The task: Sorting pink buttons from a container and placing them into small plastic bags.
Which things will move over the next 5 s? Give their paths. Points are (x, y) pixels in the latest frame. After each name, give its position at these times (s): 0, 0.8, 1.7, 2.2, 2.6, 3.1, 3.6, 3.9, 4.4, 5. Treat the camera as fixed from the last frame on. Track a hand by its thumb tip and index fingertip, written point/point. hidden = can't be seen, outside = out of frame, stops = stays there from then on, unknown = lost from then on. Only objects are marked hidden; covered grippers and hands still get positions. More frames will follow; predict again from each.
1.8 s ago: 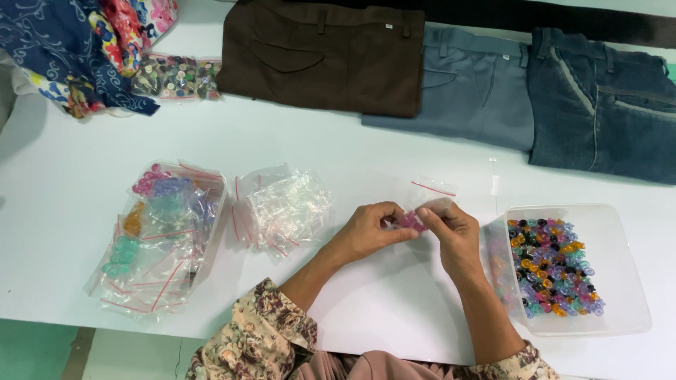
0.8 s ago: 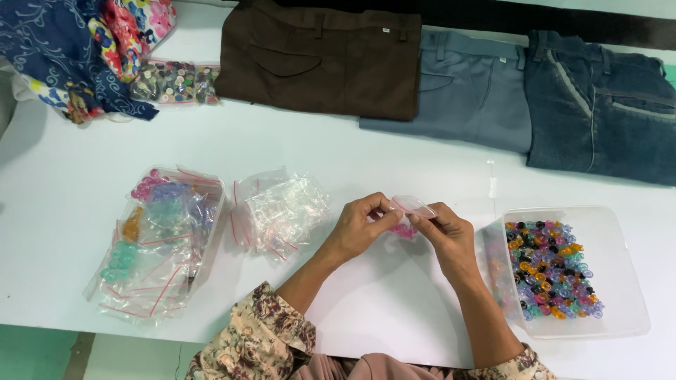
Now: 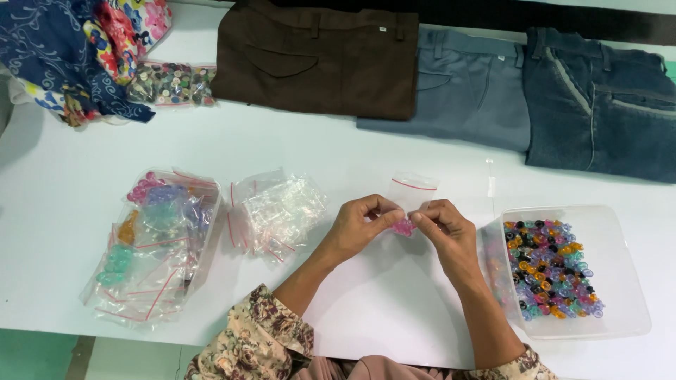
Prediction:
small zip bag of pink buttons: (408, 206) (413, 205) (415, 213) (406, 218) (391, 234) (338, 285) (110, 243) (122, 257) (122, 245) (122, 245)
left hand: (404, 215)/(399, 216) (412, 232)/(406, 224) (410, 232)/(405, 225) (404, 223)/(407, 218) (392, 239)/(392, 237) (329, 284)/(329, 274) (103, 239)/(85, 233) (149, 288)/(149, 282) (168, 303)/(159, 299) (520, 307)/(519, 305)
right hand: (414, 216)/(412, 221) (424, 213)/(420, 214) (420, 215)/(418, 215) (416, 220)/(414, 215) (424, 222)/(416, 220) (369, 245)/(364, 243) (143, 227)/(126, 218) (178, 268)/(167, 266) (235, 286)/(213, 278) (570, 323)/(572, 298)

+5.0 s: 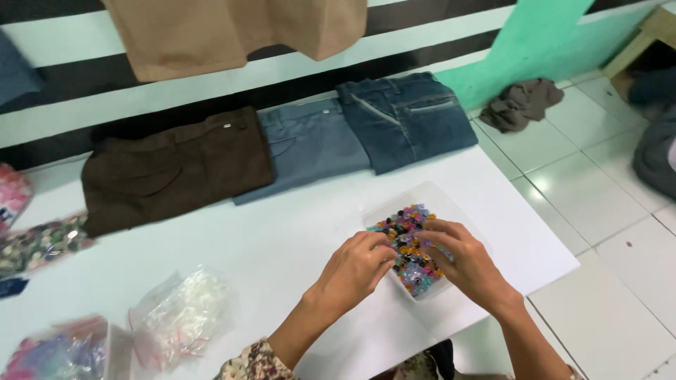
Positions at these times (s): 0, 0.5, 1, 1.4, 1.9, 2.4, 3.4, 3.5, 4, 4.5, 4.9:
pink button: hidden hidden hidden hidden (315, 276) (296, 289) stops
pink button: hidden hidden hidden hidden hidden hidden hidden hidden (365, 234) (302, 309) (297, 311)
left hand: (391, 259)/(392, 259) (396, 246)/(395, 243) (400, 225)/(401, 229) (398, 232)/(400, 234) (313, 278)/(313, 275) (301, 295)/(298, 279) (393, 233)/(395, 236) (394, 233)/(395, 235) (365, 238)/(362, 231) (300, 311)/(296, 306) (310, 299)/(306, 284)
right hand: (426, 252)/(416, 234) (435, 246)/(421, 241) (431, 227)/(423, 226) (430, 237)/(421, 235) (339, 278)/(327, 273) (314, 283)/(307, 277) (427, 243)/(411, 233) (427, 244)/(410, 235) (409, 225)/(407, 218) (317, 308)/(314, 298) (328, 307)/(320, 292)

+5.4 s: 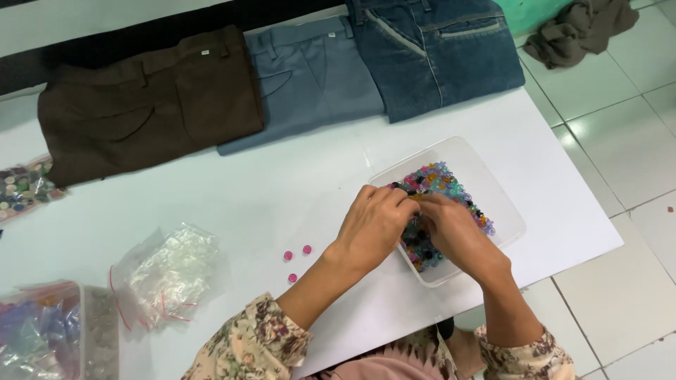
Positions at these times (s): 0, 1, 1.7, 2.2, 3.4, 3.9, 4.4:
pink button: hidden hidden (387, 207) (294, 300) (299, 298) stops
left hand: (404, 215)/(407, 212) (396, 210)/(402, 208) (386, 214)/(383, 205) (295, 303)/(288, 299) (400, 255)/(399, 251) (412, 232)/(414, 241) (417, 232)/(419, 237)
right hand: (430, 219)/(411, 210) (414, 233)/(419, 227) (417, 205)/(415, 191) (314, 301)/(316, 288) (431, 251)/(424, 240) (448, 244)/(440, 237) (438, 226)/(441, 217)

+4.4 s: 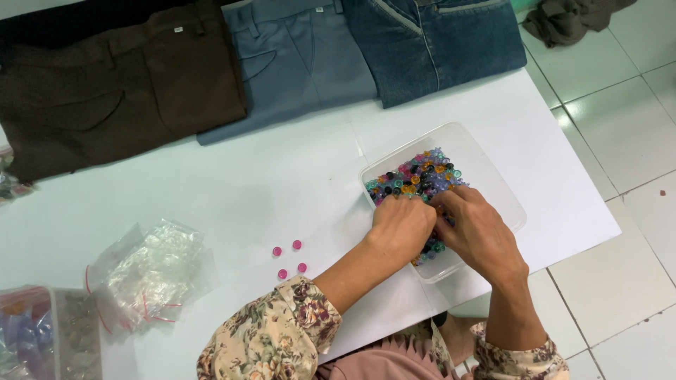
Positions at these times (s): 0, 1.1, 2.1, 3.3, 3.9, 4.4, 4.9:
pink button: hidden hidden hidden hidden hidden (292, 233) (277, 240)
left hand: (410, 221)/(412, 228) (417, 211)/(420, 215) (304, 324)/(292, 312) (387, 199)/(390, 205) (369, 208)/(367, 196) (282, 240)/(271, 233) (263, 248)/(261, 237)
right hand: (432, 217)/(435, 207) (443, 199)/(443, 190) (308, 318)/(302, 311) (444, 237)/(445, 237) (417, 218)/(417, 212) (296, 236)/(292, 234) (283, 240)/(277, 238)

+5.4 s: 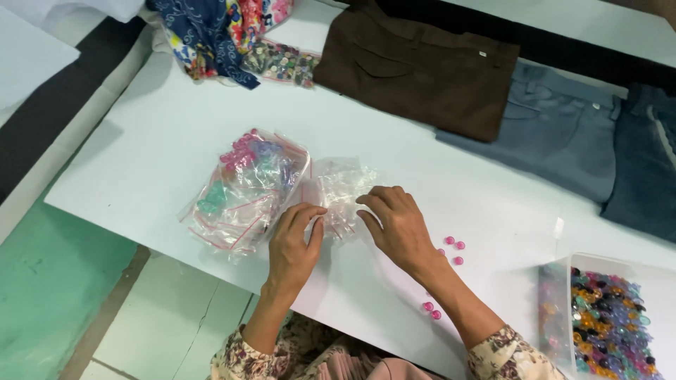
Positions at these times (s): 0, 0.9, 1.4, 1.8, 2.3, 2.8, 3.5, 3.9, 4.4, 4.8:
clear zip bag with red seal: (338, 214) (412, 231) (459, 211) (456, 224) (461, 229) (452, 230) (445, 214) (448, 225) (448, 226) (440, 206)
pink button: (449, 241) (449, 241) (449, 241) (449, 241) (449, 241) (449, 241) (459, 232) (467, 230) hidden hidden
pink button: (461, 245) (461, 245) (461, 245) (461, 245) hidden hidden (465, 235) (482, 237) hidden hidden
left hand: (319, 218)/(324, 211) (408, 230)/(413, 218) (466, 205)/(468, 205) (460, 219)/(447, 223) (456, 235)/(465, 220) (461, 252)/(468, 222) (457, 242)/(460, 200) (459, 250)/(465, 209) (461, 253)/(467, 210) (455, 230)/(454, 187)
right hand: (361, 211)/(360, 202) (427, 245)/(423, 247) (478, 233)/(471, 231) (454, 243)/(467, 232) (458, 243)/(458, 240) (479, 250)/(475, 238) (462, 242)/(462, 228) (471, 238)/(477, 223) (475, 239)/(481, 225) (447, 262)/(441, 246)

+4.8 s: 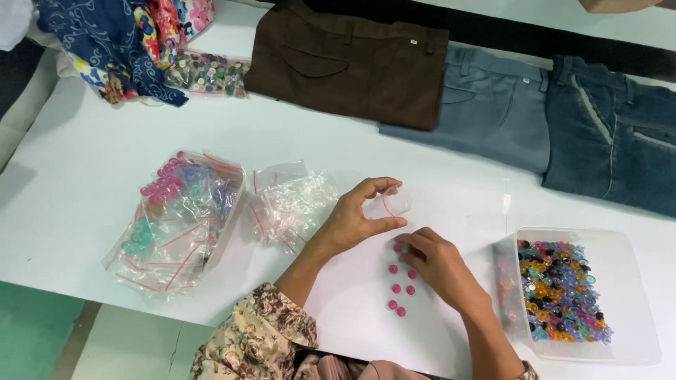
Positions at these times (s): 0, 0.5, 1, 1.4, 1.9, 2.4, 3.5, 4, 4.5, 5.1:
clear zip bag with red seal: (387, 205) (393, 215) (398, 224) (391, 213) (384, 200) (395, 214) (382, 193) (385, 201) (402, 227) (397, 218)
pink button: (398, 248) (432, 223) (393, 229) hidden hidden hidden hidden hidden hidden hidden
pink button: (411, 250) (434, 226) (431, 231) hidden hidden hidden hidden hidden hidden hidden
pink button: (393, 269) (393, 269) (393, 269) (393, 269) (390, 267) (428, 234) hidden hidden hidden hidden
pink button: (412, 273) (412, 273) (412, 273) (412, 273) (406, 271) (431, 235) hidden hidden hidden hidden
pink button: (396, 288) (396, 288) (396, 288) (396, 288) (396, 288) (396, 288) (396, 288) (400, 276) (428, 233) hidden
pink button: (410, 289) (410, 289) (410, 289) (410, 289) (410, 289) (410, 289) (407, 291) (403, 276) (432, 234) hidden
left hand: (404, 227)/(398, 183) (409, 240)/(408, 196) (415, 249)/(416, 206) (411, 236)/(407, 194) (402, 217)/(395, 183) (411, 236)/(408, 196) (396, 210)/(391, 178) (402, 219)/(396, 184) (416, 248)/(418, 209) (413, 239)/(413, 201)
right hand: (405, 258)/(398, 242) (430, 231)/(430, 218) (425, 233)/(426, 218) (422, 240)/(422, 228) (391, 270)/(382, 270) (425, 243)/(425, 230) (406, 292)/(395, 276) (402, 279)/(394, 278) (428, 242)/(426, 229) (429, 247)/(428, 236)

